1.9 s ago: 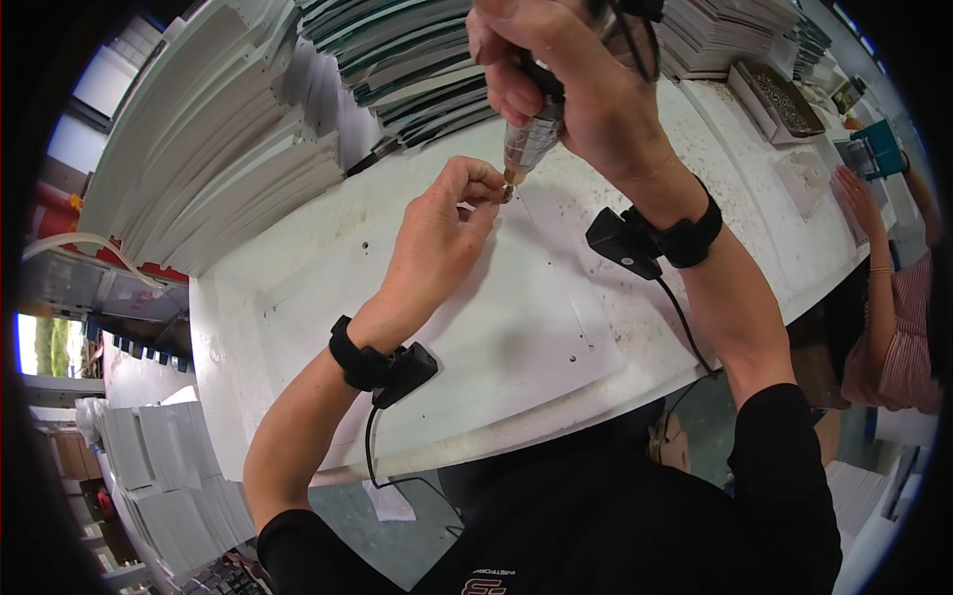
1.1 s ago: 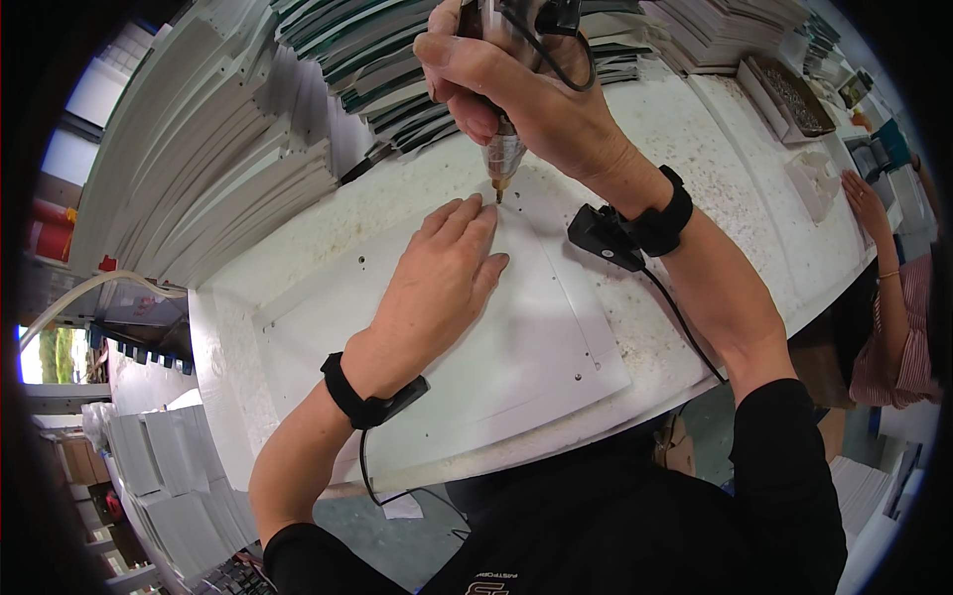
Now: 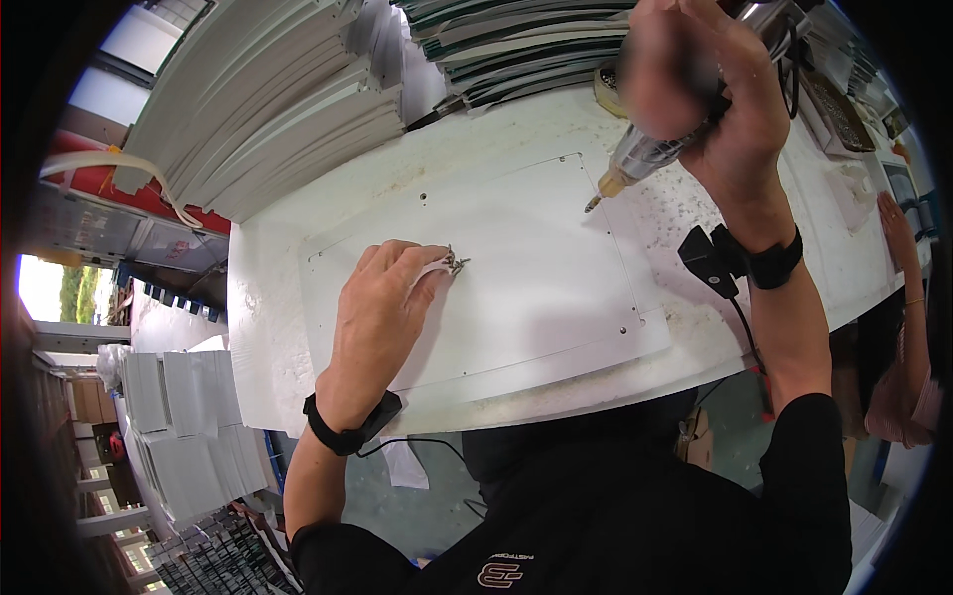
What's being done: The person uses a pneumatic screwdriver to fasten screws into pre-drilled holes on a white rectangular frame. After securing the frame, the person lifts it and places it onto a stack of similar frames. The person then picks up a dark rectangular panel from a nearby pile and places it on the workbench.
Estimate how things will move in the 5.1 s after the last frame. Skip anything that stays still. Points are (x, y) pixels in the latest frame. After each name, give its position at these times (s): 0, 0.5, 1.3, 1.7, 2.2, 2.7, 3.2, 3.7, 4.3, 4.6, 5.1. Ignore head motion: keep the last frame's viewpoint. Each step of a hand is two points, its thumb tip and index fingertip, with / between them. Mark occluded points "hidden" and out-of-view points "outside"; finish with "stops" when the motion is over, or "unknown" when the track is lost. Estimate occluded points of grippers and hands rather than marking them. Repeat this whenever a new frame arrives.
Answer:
pneumatic screwdriver: (677, 126) (693, 168) (729, 174) (728, 174) (750, 203) (759, 228) (763, 248) (768, 222) (757, 199) stops
small metal screw: hidden hidden (564, 280) (572, 279) (633, 300) stops
left hand: (435, 272)/(440, 250) (441, 258)/(439, 252) (566, 284)/(552, 267) (570, 282)/(561, 265) (608, 311)/(617, 287) (600, 311)/(617, 288) (592, 309)/(601, 287) (473, 240)/(468, 230) (578, 292)/(564, 282) (591, 294)/(576, 275) (593, 287)/(583, 268)
right hand: outside/(684, 36) (743, 83)/(711, 89) (810, 68)/(775, 70) (795, 68)/(761, 74) (690, 106)/(694, 155) (677, 277)/(673, 256) (678, 304)/(669, 258) (835, 156)/(780, 143) (838, 105)/(805, 100) (843, 111)/(814, 101) (845, 110)/(804, 111)

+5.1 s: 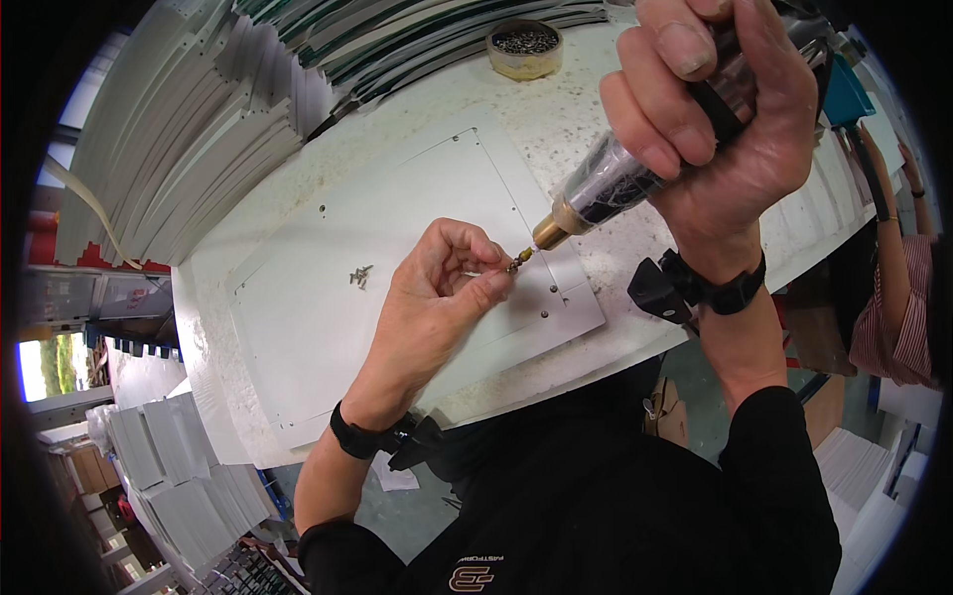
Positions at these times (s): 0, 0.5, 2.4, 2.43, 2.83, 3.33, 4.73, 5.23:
pneumatic screwdriver: (663, 137) (539, 102) (583, 103) (585, 104) (575, 102) (575, 92) (449, 49) (408, 75)
small metal screw: (511, 268) (513, 205) hidden hidden hidden hidden (503, 211) (503, 211)
small metal screw: hidden hidden (400, 274) (413, 276) (460, 266) (457, 262) (454, 131) (440, 140)
left hand: (505, 273)/(491, 253) (498, 224)/(498, 207) (388, 280)/(380, 277) (402, 282)/(393, 279) (454, 273)/(433, 261) (453, 272)/(434, 261) (451, 157)/(462, 138) (332, 214)/(342, 197)
right hand: (776, 3)/(714, 8) (386, 21)/(455, 61) unknown

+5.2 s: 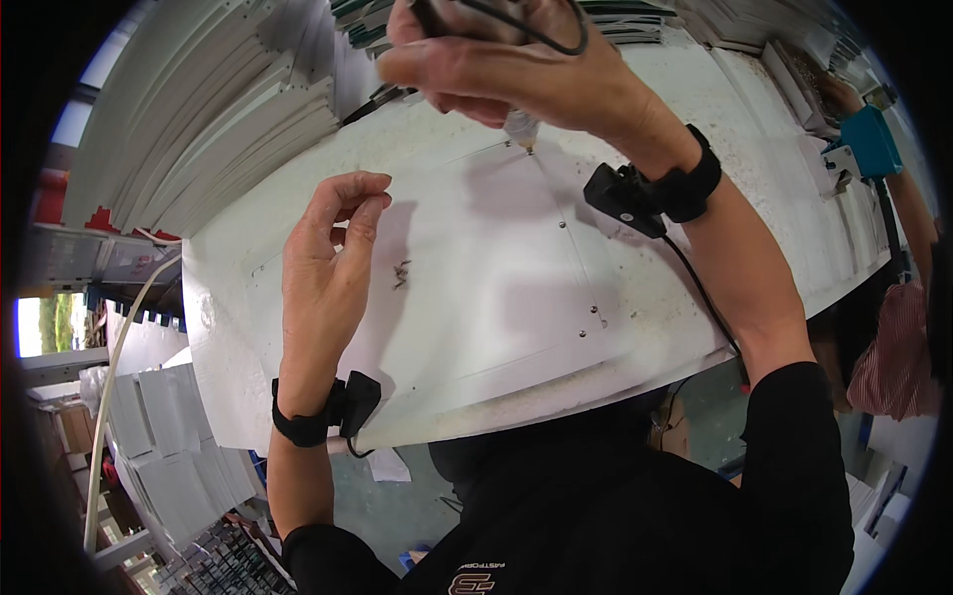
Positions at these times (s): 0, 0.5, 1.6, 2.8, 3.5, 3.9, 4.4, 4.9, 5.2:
pneumatic screwdriver: (506, 74) (554, 69) (547, 228) (430, 332) (273, 515) (277, 462) (254, 445) (620, 63) (630, 41)
small metal screw: hidden hidden hidden (444, 333) (440, 354) (409, 393) (413, 390) stops
left hand: (375, 204)/(386, 187) (397, 290)/(392, 276) (375, 281)/(372, 272) (397, 383)/(380, 373) (420, 376)/(411, 360) (431, 396)/(410, 370) (431, 397)/(418, 371) (456, 203)/(452, 188) (472, 165)/(469, 157)

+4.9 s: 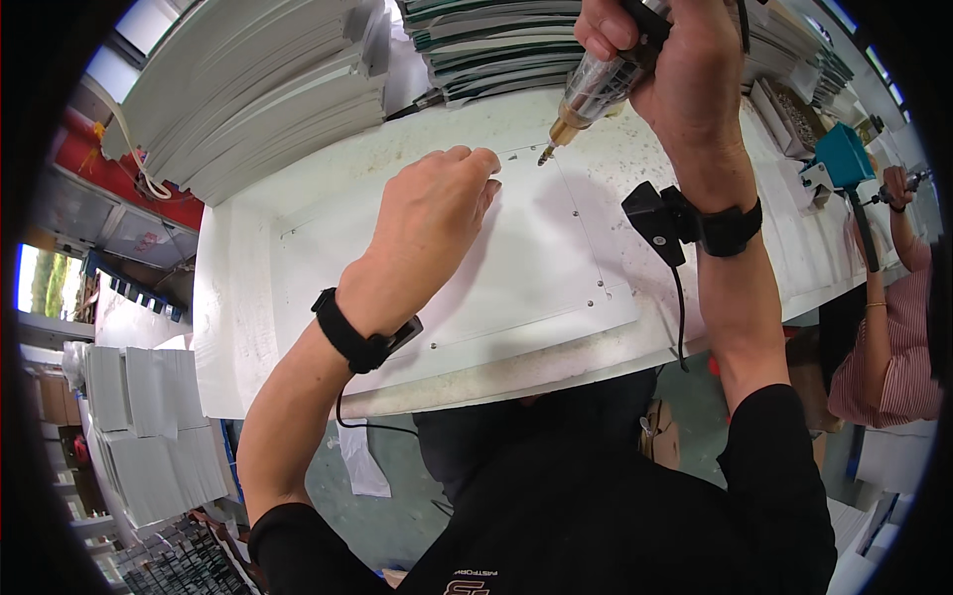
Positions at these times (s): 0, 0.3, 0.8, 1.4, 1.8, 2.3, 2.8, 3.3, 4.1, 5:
pneumatic screwdriver: (618, 62) (626, 56) (630, 56) (609, 66) (600, 73) (596, 75) (596, 83) (592, 79) (591, 80) (393, 70)
small metal screw: hidden hidden (499, 174) (496, 226) (498, 229) (497, 229) (499, 230) (498, 228) (499, 229) (418, 182)
left hand: (485, 191)/(483, 179) (499, 168)/(496, 162) (502, 177)/(492, 172) (499, 217)/(481, 203) (500, 222)/(488, 208) (499, 217)/(482, 206) (496, 219)/(487, 207) (496, 218)/(485, 206) (497, 223)/(487, 205) (408, 190)/(405, 174)
right hand: outside outside outside outside outside outside outside outside outside outside/(345, 19)

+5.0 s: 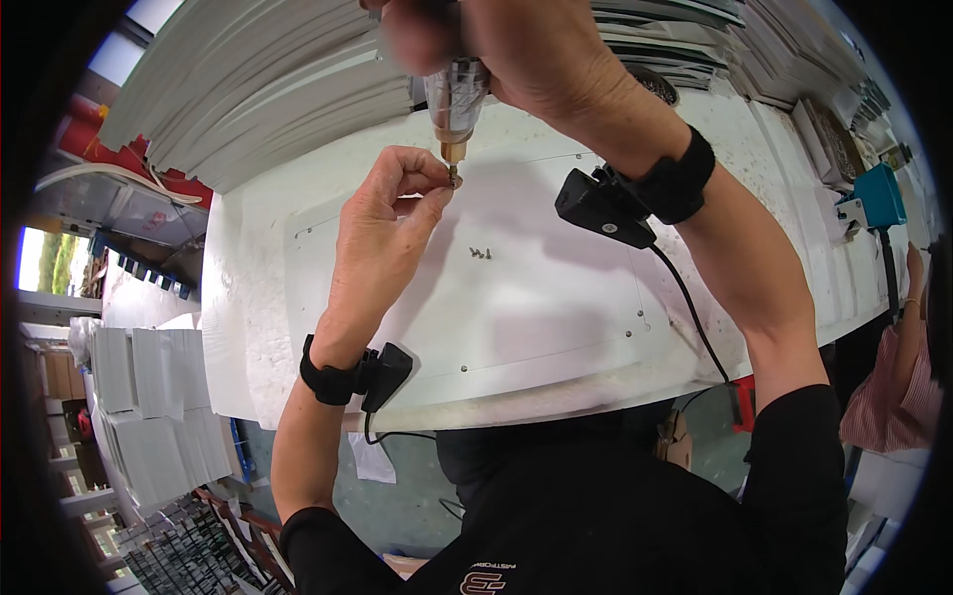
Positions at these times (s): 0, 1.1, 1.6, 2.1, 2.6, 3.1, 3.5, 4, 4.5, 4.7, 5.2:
pneumatic screwdriver: (456, 67) (387, 104) (371, 104) (518, 97) (543, 101) (446, 247) (388, 267) (267, 330) (198, 394) stops
small metal screw: (454, 181) (429, 184) stops
small metal screw: hidden hidden hidden hidden hidden (461, 322) (454, 329) (419, 333) (334, 355) (336, 353) (314, 379)
left hand: (445, 192)/(442, 174) (425, 242)/(426, 193) (422, 253)/(426, 193) (468, 263)/(473, 242) (461, 264)/(452, 257) (425, 357)/(403, 342) (406, 367)/(384, 352) (367, 374)/(349, 365) (314, 381)/(304, 368) (314, 384)/(304, 368) (336, 397)/(327, 384)
right hand: outside (291, 54)/(332, 85) (287, 101)/(327, 115) outside outside outside/(352, 22) outside/(249, 104) (126, 127)/(121, 266) (131, 384)/(160, 391) (131, 377)/(159, 388) (146, 383)/(174, 389)

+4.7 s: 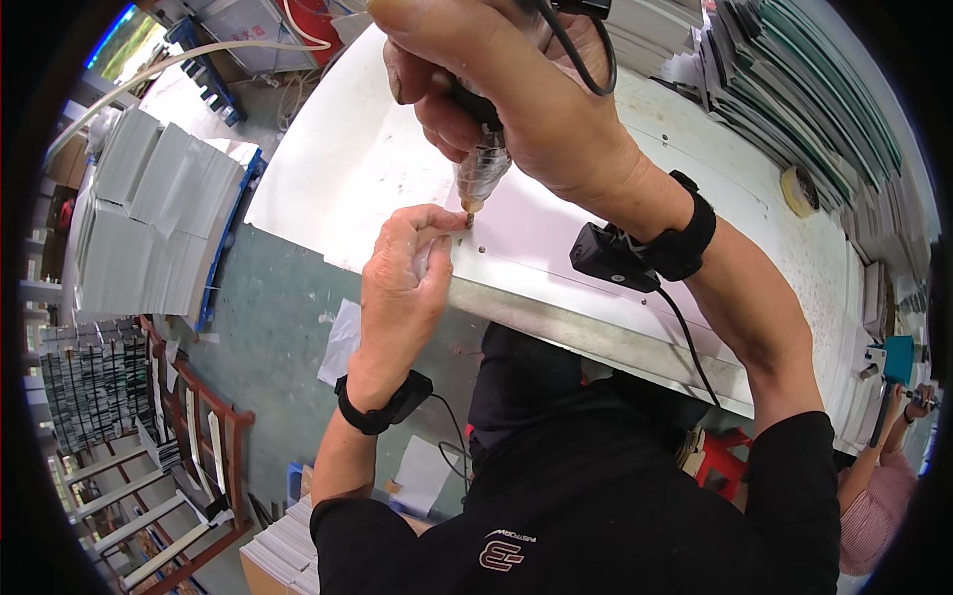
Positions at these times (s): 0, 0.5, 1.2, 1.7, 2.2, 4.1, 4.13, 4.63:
pneumatic screwdriver: (491, 112) (476, 117) (751, 109) (844, 175) (845, 175) (532, 44) (531, 43) (515, 42)
left hand: (441, 240)/(444, 216) (460, 267)/(472, 246) (502, 254)/(507, 242) (672, 216)/(674, 204) (665, 223)/(665, 215) (472, 168)/(477, 146) (473, 165)/(476, 144) (476, 200)/(488, 172)
right hand: outside/(404, 51) (365, 35)/(398, 83) unknown

